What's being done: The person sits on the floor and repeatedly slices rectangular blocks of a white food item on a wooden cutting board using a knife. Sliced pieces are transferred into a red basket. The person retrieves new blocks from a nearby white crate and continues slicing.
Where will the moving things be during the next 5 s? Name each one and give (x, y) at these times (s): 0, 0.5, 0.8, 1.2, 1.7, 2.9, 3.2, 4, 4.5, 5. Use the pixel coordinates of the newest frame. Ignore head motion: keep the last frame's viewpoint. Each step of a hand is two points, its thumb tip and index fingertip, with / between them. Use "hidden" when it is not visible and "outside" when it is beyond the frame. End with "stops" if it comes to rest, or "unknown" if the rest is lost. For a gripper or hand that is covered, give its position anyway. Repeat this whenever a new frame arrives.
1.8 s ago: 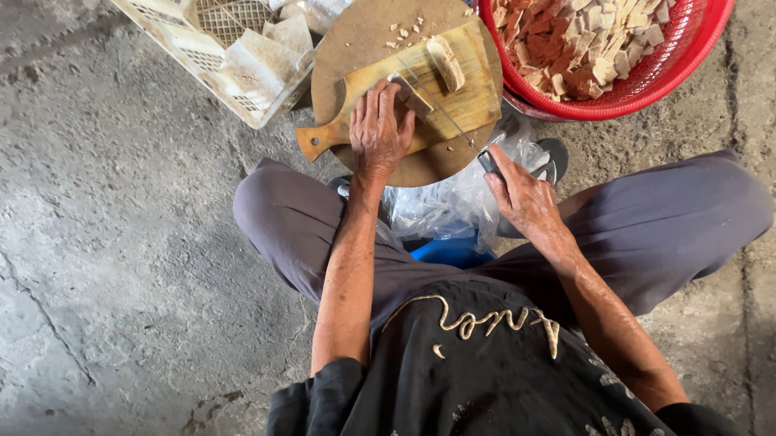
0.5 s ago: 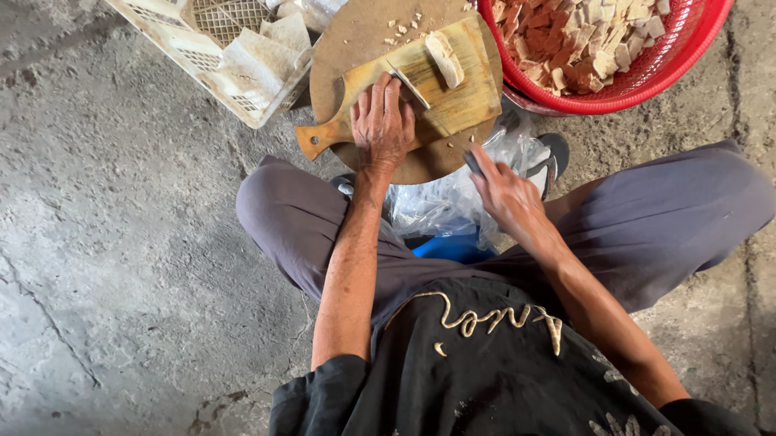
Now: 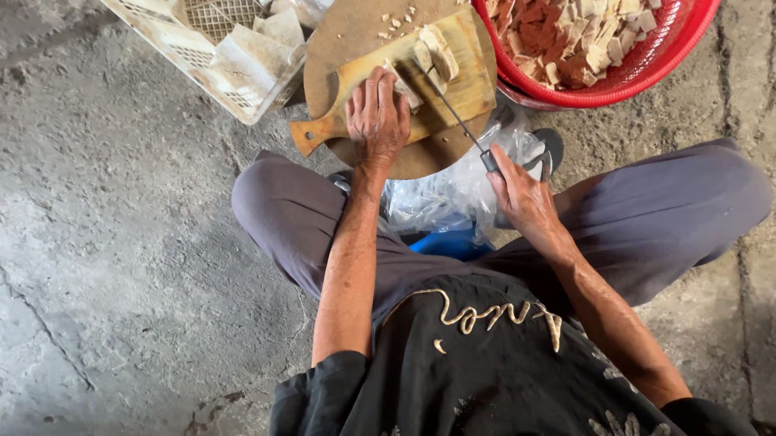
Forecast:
long knife with dark handle: (456, 116) (414, 94) (460, 113) (435, 119) (462, 111) (460, 126) (435, 129) (444, 130) (431, 127) (428, 121)
small white tempeh block: (404, 92) (396, 89) (403, 92) (400, 87) (399, 92) (397, 95) (395, 95) (388, 92) (393, 90) (385, 83)
right hand: (491, 178)/(494, 148) (455, 151)/(456, 118) (491, 178)/(493, 146) (470, 171)/(471, 140) (501, 176)/(499, 149) (498, 191)/(501, 160) (479, 188)/(480, 158) (493, 188)/(492, 160) (476, 184)/(477, 153) (472, 173)/(473, 145)

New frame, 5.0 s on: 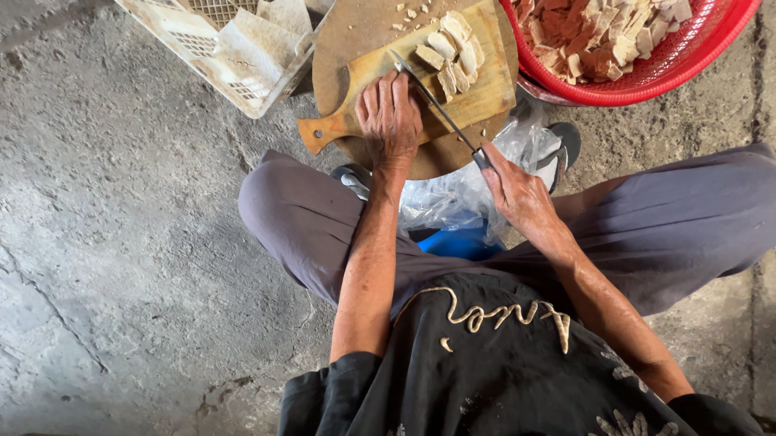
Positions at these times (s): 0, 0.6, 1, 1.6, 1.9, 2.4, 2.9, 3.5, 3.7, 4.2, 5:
long knife with dark handle: (441, 114) (463, 118) (424, 94) (423, 101) (446, 119) (459, 98) (562, 56) (468, 87) (475, 93) (467, 91) (466, 85)
left hand: (409, 94)/(402, 71) (408, 90)/(403, 76) (406, 92)/(402, 73) (403, 79)/(400, 76) (403, 80)/(401, 73) (405, 78)/(402, 65) (408, 83)/(401, 71) (417, 87)/(409, 78) (422, 90)/(412, 81) (315, 28)/(310, 18) (246, 51)/(239, 29)
right hand: (485, 169)/(487, 140) (505, 178)/(508, 150) (465, 145)/(466, 116) (457, 163)/(464, 128) (483, 178)/(488, 146) (487, 165)/(492, 134) (555, 133)/(579, 101) (501, 160)/(510, 131) (504, 165)/(512, 136) (497, 159)/(503, 130) (499, 157)/(503, 132)

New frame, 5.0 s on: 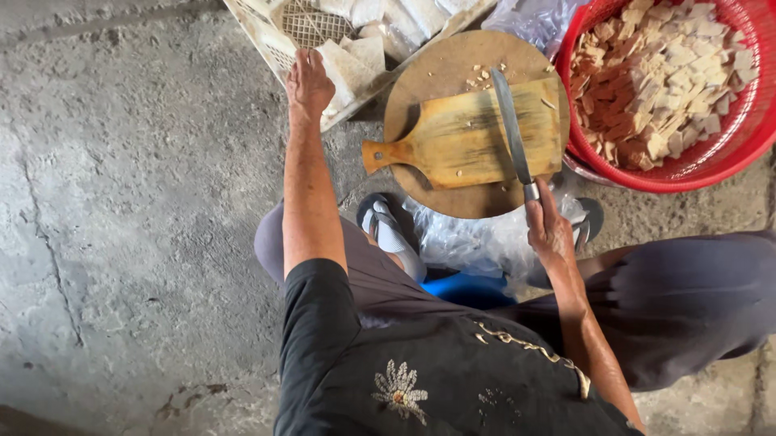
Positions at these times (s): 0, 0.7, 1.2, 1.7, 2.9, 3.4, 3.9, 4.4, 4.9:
long knife with dark handle: (515, 138) (527, 156) (514, 142) (517, 129) (506, 159) (531, 151) (534, 158) (524, 162) (532, 158)
rectangular white tempeh block: (332, 78) (337, 97) (411, 73) (490, 123) (491, 125) (484, 133) (491, 135) (480, 134) (476, 131)
left hand: (322, 72)/(320, 53) (332, 83)/(317, 59) (388, 55)/(374, 43) (493, 168)/(495, 131) (464, 149)/(467, 119) (459, 163)/(518, 142) (477, 153)/(487, 105) stops
right hand: (536, 208)/(542, 187) (547, 219)/(553, 199) (535, 210)/(544, 187) (536, 202)/(543, 179) (533, 222)/(543, 192) (547, 221)/(555, 197) (547, 222)/(560, 195) (538, 226)/(550, 195) (543, 219)/(556, 190)

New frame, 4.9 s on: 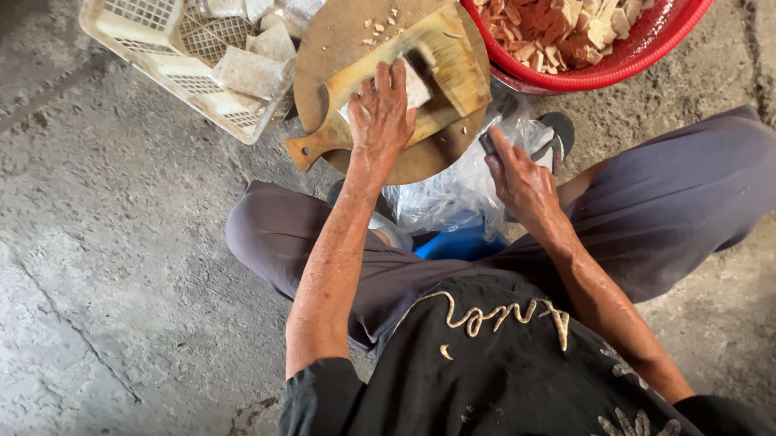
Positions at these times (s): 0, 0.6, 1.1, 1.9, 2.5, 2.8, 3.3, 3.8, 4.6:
long knife with dark handle: (458, 103) (435, 96) (455, 120) (455, 121) (465, 108) (447, 117) (518, 67) (450, 116) (458, 108)
right hand: (490, 162)/(494, 127) (472, 151)/(475, 118) (494, 176)/(496, 141) (496, 174)/(499, 138) (499, 170)/(503, 136) (489, 168)/(491, 135) (535, 129)/(536, 108) (488, 175)/(492, 137) (498, 167)/(499, 133)

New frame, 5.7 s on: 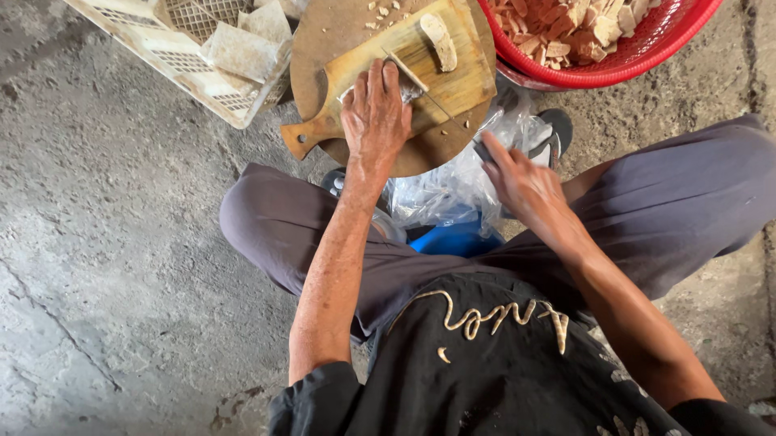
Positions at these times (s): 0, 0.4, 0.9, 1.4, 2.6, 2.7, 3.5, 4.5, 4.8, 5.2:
long knife with dark handle: (446, 113) (448, 109) (421, 90) (463, 104) (435, 105) (434, 107) (442, 106) (529, 49) (454, 108) (427, 98)
right hand: (486, 167)/(486, 131) (491, 165)/(493, 130) (469, 151)/(469, 115) (498, 164)/(502, 130) (477, 168)/(480, 132) (479, 171)/(483, 135) (484, 160)/(486, 124) (532, 127)/(547, 94) (492, 165)/(494, 130) (470, 152)/(469, 116)

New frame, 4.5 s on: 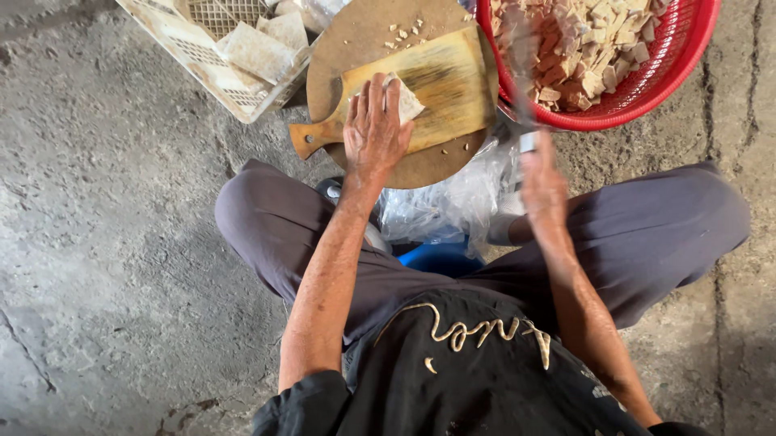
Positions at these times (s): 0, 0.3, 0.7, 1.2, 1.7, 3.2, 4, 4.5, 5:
long knife with dark handle: (524, 87) (452, 130) (429, 117) (449, 128) (415, 101) (422, 113) (434, 132) (432, 123) (504, 99)
right hand: (521, 157)/(536, 130) (482, 188)/(487, 155) (463, 172)/(466, 139) (480, 185)/(485, 153) (451, 159)/(453, 126) (458, 170)/(459, 136) (468, 184)/(470, 151) (466, 174)/(470, 146) (517, 154)/(521, 130)

